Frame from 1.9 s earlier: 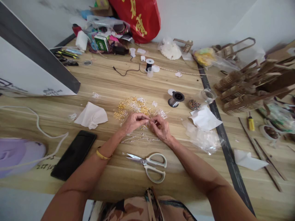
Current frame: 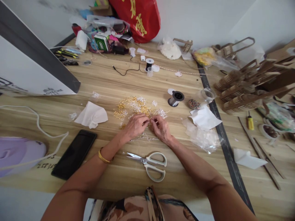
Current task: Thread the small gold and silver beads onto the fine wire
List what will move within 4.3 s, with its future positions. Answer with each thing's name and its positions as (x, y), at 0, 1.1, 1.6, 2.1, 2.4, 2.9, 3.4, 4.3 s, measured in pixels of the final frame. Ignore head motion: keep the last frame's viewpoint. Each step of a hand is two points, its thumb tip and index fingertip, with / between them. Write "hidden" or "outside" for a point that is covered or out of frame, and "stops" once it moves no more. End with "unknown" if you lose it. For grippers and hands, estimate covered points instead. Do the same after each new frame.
fine wire strung with small beads: (150, 120) (152, 119) (156, 124) (160, 122) (160, 121) (159, 121) (158, 121) (158, 124)
right hand: (152, 121)/(151, 122) (155, 120)/(154, 121) (167, 112)/(162, 115) (175, 105)/(172, 104) (177, 110)/(174, 109) (172, 115)/(169, 114) (171, 118)/(171, 119) (175, 127)/(173, 127)

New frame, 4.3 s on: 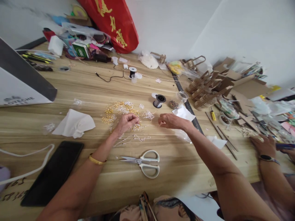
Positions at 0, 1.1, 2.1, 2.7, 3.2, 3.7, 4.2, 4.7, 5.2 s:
fine wire strung with small beads: (147, 124) (152, 119) (141, 125) (145, 121) (146, 123) (145, 125) (146, 125) stops
left hand: (141, 119)/(138, 121) (149, 125)/(148, 128) (145, 122)/(144, 124) (143, 120)/(143, 121) (143, 120)/(143, 122) (146, 123)/(145, 126) stops
right hand: (162, 125)/(161, 126) (159, 108)/(159, 112) (145, 122)/(144, 123) (148, 121)/(146, 122) (151, 122)/(147, 123) (147, 122)/(145, 120) (148, 120)/(148, 122) (149, 120)/(149, 121) (149, 119)/(150, 121)

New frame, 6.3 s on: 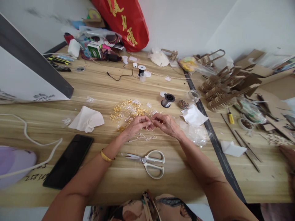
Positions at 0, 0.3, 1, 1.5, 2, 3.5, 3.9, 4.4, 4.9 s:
fine wire strung with small beads: (151, 128) (150, 128) (149, 125) (146, 127) (147, 126) (147, 122) stops
right hand: (153, 121)/(153, 123) (153, 121)/(153, 124) (152, 119)/(151, 120) (152, 121)/(150, 122) (152, 120)/(150, 120) (153, 122)/(148, 115) (151, 122)/(147, 119) (151, 121)/(148, 122) (152, 121)/(150, 123)

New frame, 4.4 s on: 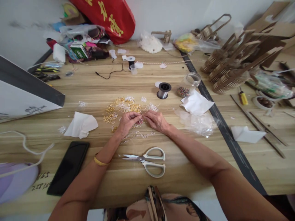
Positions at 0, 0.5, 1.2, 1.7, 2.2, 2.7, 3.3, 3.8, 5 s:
fine wire strung with small beads: (141, 120) (142, 121) (143, 122) (151, 113) (150, 118) (150, 119) (149, 118) (150, 117) (150, 120)
left hand: (144, 117)/(143, 118) (144, 117)/(143, 118) (143, 117)/(143, 120) (150, 128)/(150, 128) (153, 132)/(153, 134) (154, 133)/(153, 134) (153, 135)/(153, 136) (151, 129)/(152, 129) (149, 124)/(148, 122)
right hand: (145, 118)/(143, 119) (146, 118)/(144, 120) (145, 118)/(144, 120) (155, 111)/(155, 114) (153, 116)/(152, 119) stops

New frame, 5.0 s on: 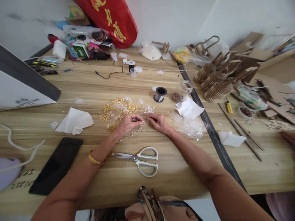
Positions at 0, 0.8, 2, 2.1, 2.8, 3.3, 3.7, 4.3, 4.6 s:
right hand: (148, 119)/(146, 121) (147, 122)/(144, 123) (148, 119)/(145, 118) (149, 117)/(147, 116) (145, 119)/(143, 119) (146, 118)/(146, 120) (145, 121)/(144, 122) (144, 123)/(142, 124) (144, 123)/(142, 124)

